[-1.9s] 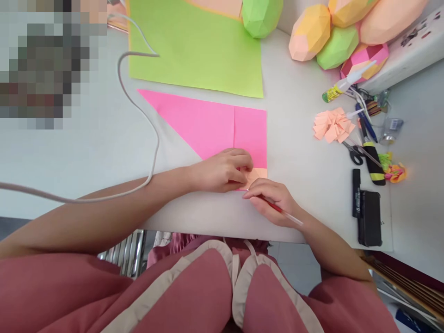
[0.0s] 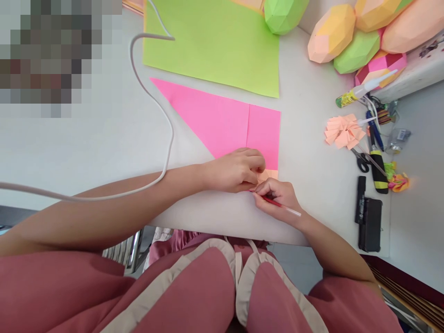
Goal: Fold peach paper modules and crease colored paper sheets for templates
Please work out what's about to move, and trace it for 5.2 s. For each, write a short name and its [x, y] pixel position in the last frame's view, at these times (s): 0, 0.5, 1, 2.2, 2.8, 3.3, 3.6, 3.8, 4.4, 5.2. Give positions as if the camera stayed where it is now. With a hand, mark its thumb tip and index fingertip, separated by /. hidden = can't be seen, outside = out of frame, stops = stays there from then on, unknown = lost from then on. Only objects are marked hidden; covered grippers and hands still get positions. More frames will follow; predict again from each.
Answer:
pink paper sheet: [232, 128] [232, 128] [232, 128] [242, 142] [244, 143] [263, 151] [270, 178] [268, 186] [274, 202] [276, 203]
small peach paper template: [266, 177] [266, 177] [266, 182] [267, 178] [268, 178] [297, 188] [311, 207] [317, 219] [301, 191] [249, 158]
thin red pen refill: [276, 203] [291, 188] [286, 188] [278, 190] [278, 192] [306, 201] [321, 221] [328, 234] [309, 204] [268, 171]
left hand: [259, 183]/[249, 188] [261, 184]/[253, 188] [249, 121]/[250, 123] [243, 130]/[236, 104] [239, 126]/[237, 95] [206, 140]/[222, 156] [216, 183]/[212, 198] unknown
right hand: [255, 196]/[261, 200] [268, 185]/[275, 186] [267, 185]/[270, 165] [270, 180]/[264, 164] [272, 180]/[265, 165] [302, 189]/[294, 175] [314, 209]/[305, 197] [318, 220]/[309, 207] [307, 192]/[301, 180] [257, 162]/[252, 156]

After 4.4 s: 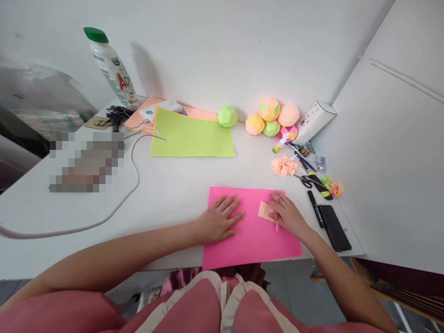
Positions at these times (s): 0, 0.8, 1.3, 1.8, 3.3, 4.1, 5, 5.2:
small peach paper template: [267, 211] [222, 196] [219, 194] stops
thin red pen refill: [277, 219] [237, 201] [237, 206] [235, 201] stops
left hand: [236, 233]/[243, 214] [231, 231]/[229, 204] [230, 232]/[226, 204] [230, 230]/[224, 203] [205, 194]/[209, 203] [204, 194]/[208, 204] [203, 193]/[207, 200] [205, 197]/[207, 205]
right hand: [272, 211]/[266, 203] [228, 196]/[224, 194] [230, 200]/[222, 201] stops

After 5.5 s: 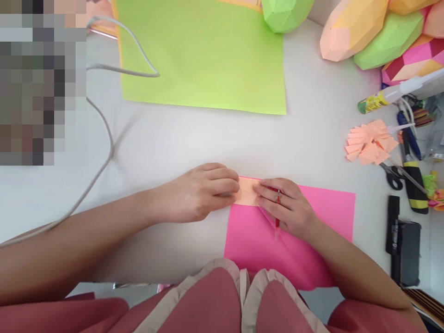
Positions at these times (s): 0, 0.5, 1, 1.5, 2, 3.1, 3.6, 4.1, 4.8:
thin red pen refill: [277, 216] [277, 214] [278, 215] [278, 215] [277, 215] [278, 216] [319, 197] [307, 194] [302, 194]
left hand: [228, 194]/[230, 206] [229, 198]/[229, 208] [221, 184]/[235, 200] [227, 192]/[231, 206] [228, 203]/[228, 213] [231, 199]/[234, 203] [235, 200]/[242, 203] [234, 204]/[259, 199] [229, 206]/[258, 199]
right hand: [265, 202]/[256, 203] [265, 203]/[254, 203] [264, 202]/[256, 203] [264, 201]/[256, 203] [264, 202]/[255, 203] [264, 203]/[255, 202] [296, 183]/[284, 184] [280, 182]/[274, 182] [274, 183]/[283, 191]

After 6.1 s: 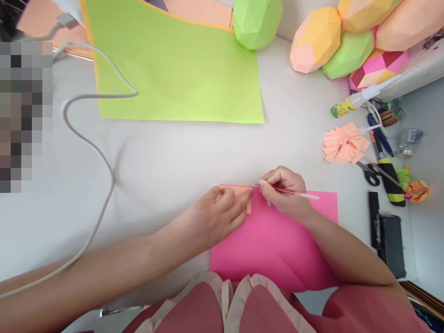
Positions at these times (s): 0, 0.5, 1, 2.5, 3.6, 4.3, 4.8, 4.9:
small peach paper template: [238, 197] [251, 207] [270, 205] [266, 194] stops
thin red pen refill: [288, 191] [296, 185] [347, 215] [290, 225] stops
left hand: [216, 214]/[244, 207] [252, 246]/[260, 210] [271, 237]/[279, 217] [274, 249]/[268, 204] [274, 248]/[268, 204] [272, 248]/[268, 204] [276, 271]/[268, 206] [275, 272]/[267, 205]
right hand: [260, 183]/[271, 189] [272, 175]/[280, 181] [327, 195]/[306, 190] [280, 221]/[270, 207] [280, 220]/[270, 208] [280, 219]/[269, 209] [279, 220]/[270, 212] [280, 220]/[271, 213]

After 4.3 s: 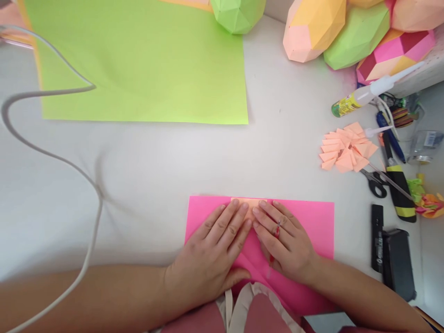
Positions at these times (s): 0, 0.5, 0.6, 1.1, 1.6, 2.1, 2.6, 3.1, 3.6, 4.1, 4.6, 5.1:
small peach paper template: [250, 209] [250, 209] [250, 209] [251, 211] [252, 212] [252, 212] [252, 212] [252, 212] [252, 212] [255, 213] [279, 224] [287, 216]
thin red pen refill: [274, 249] [274, 248] [275, 248] [299, 247] [307, 213] [303, 217] [304, 217] [304, 217] [317, 201] [344, 176] [344, 180] [352, 179]
left hand: [253, 272]/[251, 218] [255, 302]/[251, 220] [253, 303]/[251, 220] [247, 292]/[253, 226] [250, 276]/[249, 225] [250, 277]/[249, 224] [250, 277]/[248, 225] [250, 275]/[248, 225] [250, 273]/[248, 224] [253, 262]/[251, 223] [280, 283]/[283, 230] [291, 278]/[294, 224]
right hand: [263, 239]/[251, 226] [262, 239]/[252, 230] [263, 239]/[254, 230] [280, 231]/[268, 227] [279, 200]/[282, 206] [275, 205]/[282, 212] [276, 204]/[283, 212] [275, 205]/[283, 213] [288, 190]/[296, 198] [337, 164]/[328, 171] [334, 164]/[327, 174] [345, 169]/[333, 174]

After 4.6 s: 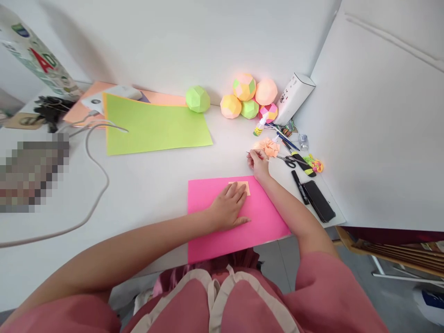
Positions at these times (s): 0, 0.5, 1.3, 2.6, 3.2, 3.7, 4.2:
pink paper sheet: [234, 216] [234, 216] [234, 216] [234, 216] [234, 216] [232, 196] [225, 185]
small peach paper template: [241, 189] [244, 183] [243, 182] [243, 182] [243, 182] [219, 186] [200, 183]
thin red pen refill: [259, 154] [261, 153] [261, 153] [260, 153] [258, 155] [256, 149] [238, 161]
left hand: [250, 220]/[245, 193] [256, 215]/[250, 188] [257, 213]/[249, 188] [256, 213]/[250, 188] [256, 210]/[249, 187] [223, 213]/[226, 191] [201, 206]/[204, 187]
right hand: [250, 148]/[253, 156] [255, 149]/[256, 155] [253, 149]/[254, 155] [253, 148]/[254, 155] [250, 150]/[251, 156] [244, 144]/[247, 150] [227, 154]/[222, 154]

